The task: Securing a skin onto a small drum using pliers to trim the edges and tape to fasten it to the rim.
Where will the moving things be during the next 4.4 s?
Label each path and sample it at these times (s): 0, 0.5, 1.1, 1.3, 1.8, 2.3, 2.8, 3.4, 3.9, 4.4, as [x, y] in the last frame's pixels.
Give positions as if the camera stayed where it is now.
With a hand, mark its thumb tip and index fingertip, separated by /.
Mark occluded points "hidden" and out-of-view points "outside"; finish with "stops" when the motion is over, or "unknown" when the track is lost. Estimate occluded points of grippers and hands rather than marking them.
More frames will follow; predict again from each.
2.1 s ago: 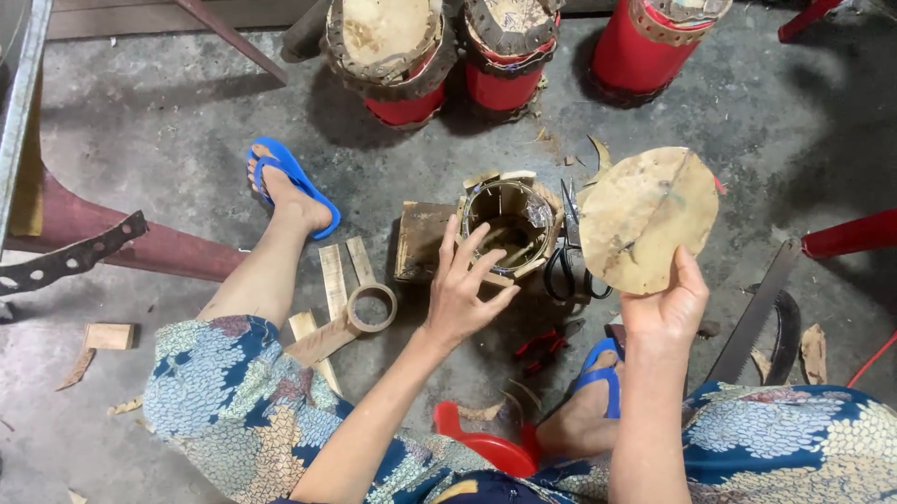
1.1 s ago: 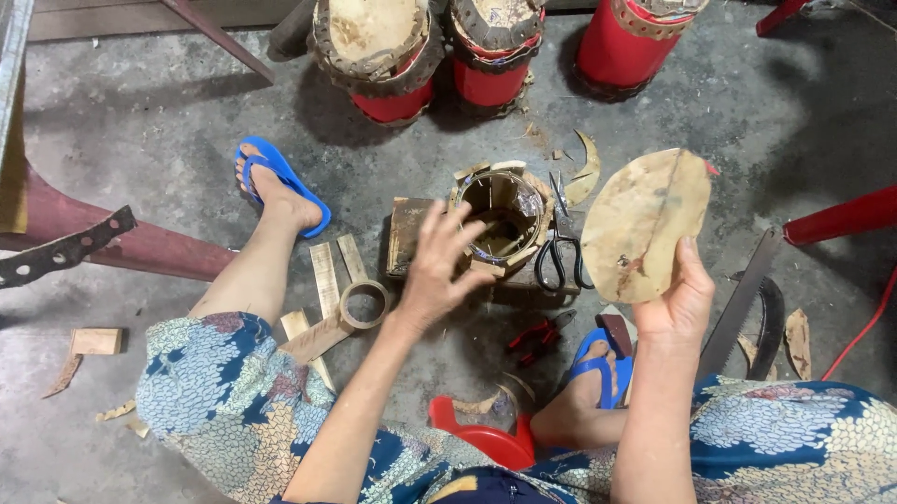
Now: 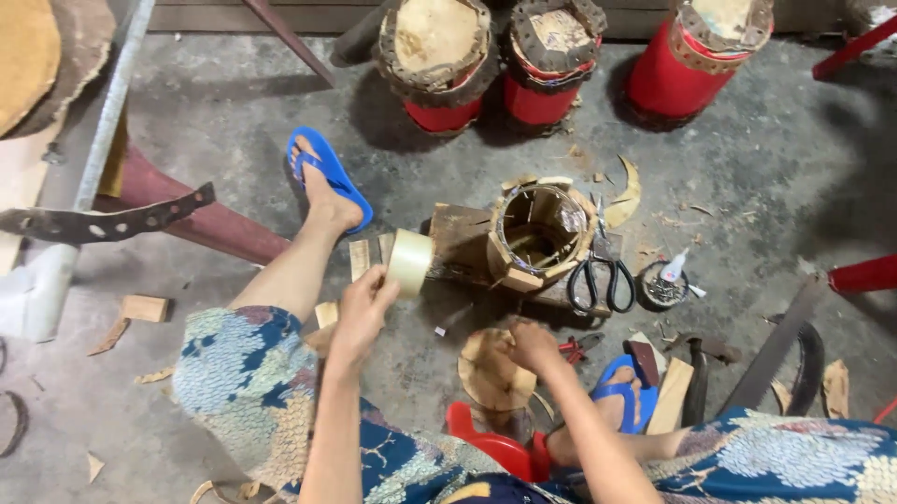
roll of clear tape: [409, 262] [507, 334] [509, 329] [511, 333] [525, 370] [506, 429] [496, 396] [481, 451] [476, 478] [413, 190]
left hand: [396, 284]/[402, 278] [465, 382]/[480, 374] [493, 385]/[504, 367] [504, 398]/[495, 392] [522, 424]/[521, 409] outside/[471, 463] [491, 437]/[474, 439] [438, 502]/[420, 498] [411, 477]/[439, 468] [378, 232]/[391, 212]
right hand: [499, 350]/[501, 328] [554, 385]/[555, 259] [500, 392]/[511, 369] [526, 406]/[551, 351] [568, 357]/[576, 355] [661, 331]/[665, 333] [647, 352]/[659, 332] [718, 301]/[710, 307] [789, 260]/[783, 266] [747, 211]/[745, 210]

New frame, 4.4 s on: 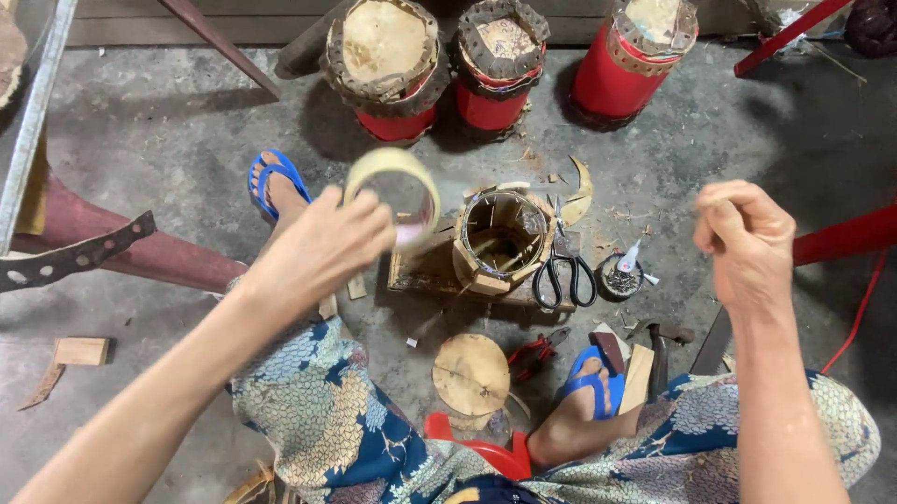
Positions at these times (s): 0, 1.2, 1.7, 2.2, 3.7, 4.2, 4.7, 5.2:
roll of clear tape: [392, 197] [424, 168] [424, 181] [428, 185] [417, 209] [419, 304] [469, 354] [518, 369]
left hand: [360, 240]/[373, 220] [402, 184]/[401, 192] [435, 243]/[406, 205] [446, 241]/[410, 211] [409, 237]/[404, 235] [391, 314]/[392, 318] [451, 364]/[471, 368] [503, 397]/[519, 400]
right hand: [709, 207]/[707, 206] [623, 251]/[618, 248] [590, 278]/[583, 273] [540, 284]/[534, 282] [480, 278]/[508, 275] [480, 279]/[506, 275] stops

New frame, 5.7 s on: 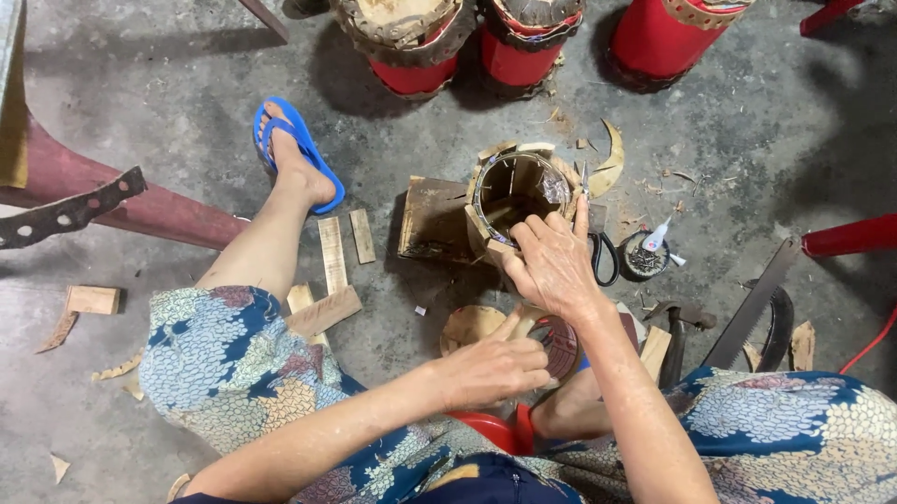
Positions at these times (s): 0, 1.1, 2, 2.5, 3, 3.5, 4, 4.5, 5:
roll of clear tape: [544, 346] [571, 313] [600, 287] [651, 232] [621, 191] [612, 188] [610, 185] [599, 217] [623, 208]
left hand: [531, 379]/[537, 378] [559, 346]/[557, 342] [540, 238]/[525, 245] [558, 268]/[527, 246] [549, 250]/[522, 248] [567, 258]/[535, 223] [567, 227]/[542, 220] [558, 236]/[536, 209] [589, 243]/[605, 216]
right hand: [497, 253]/[520, 242] [632, 268]/[653, 256] [624, 274]/[637, 278] [678, 227]/[676, 241] [645, 180]/[652, 187] [638, 166]/[638, 179] [639, 165]/[631, 178] [638, 203]/[611, 212] [640, 204]/[650, 201]

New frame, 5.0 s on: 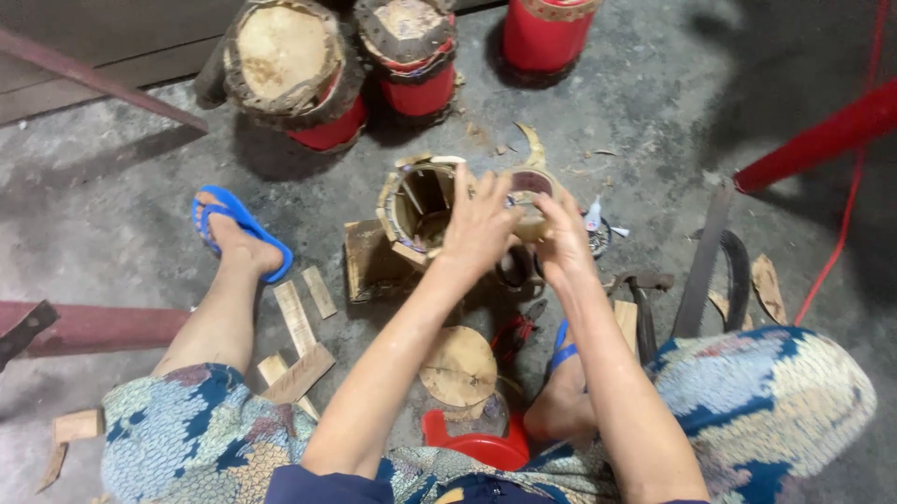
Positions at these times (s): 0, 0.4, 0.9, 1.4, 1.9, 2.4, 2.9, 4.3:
roll of clear tape: [528, 200] [510, 200] [505, 202] [506, 200] [518, 193] [518, 197] [521, 194] [535, 199]
black-handled scissors: [519, 259] [519, 259] [519, 259] [519, 259] [519, 259] [519, 259] [518, 248] [587, 185]
red-handled pliers: [517, 329] [517, 329] [517, 329] [517, 329] [511, 323] [519, 326] [527, 313] [527, 313]
left hand: [510, 241]/[514, 213] [497, 240]/[496, 223] [500, 239]/[502, 218] [499, 237]/[500, 216] [513, 234]/[510, 214] [516, 233]/[508, 218] [519, 232]/[512, 216] [477, 218]/[495, 182]
right hand: [540, 193]/[553, 185] [466, 440]/[473, 424] [588, 476]/[590, 459] [589, 444]/[598, 452] [521, 329]/[518, 316] [527, 299]/[535, 298] [518, 264]/[540, 240] [567, 184]/[565, 202]

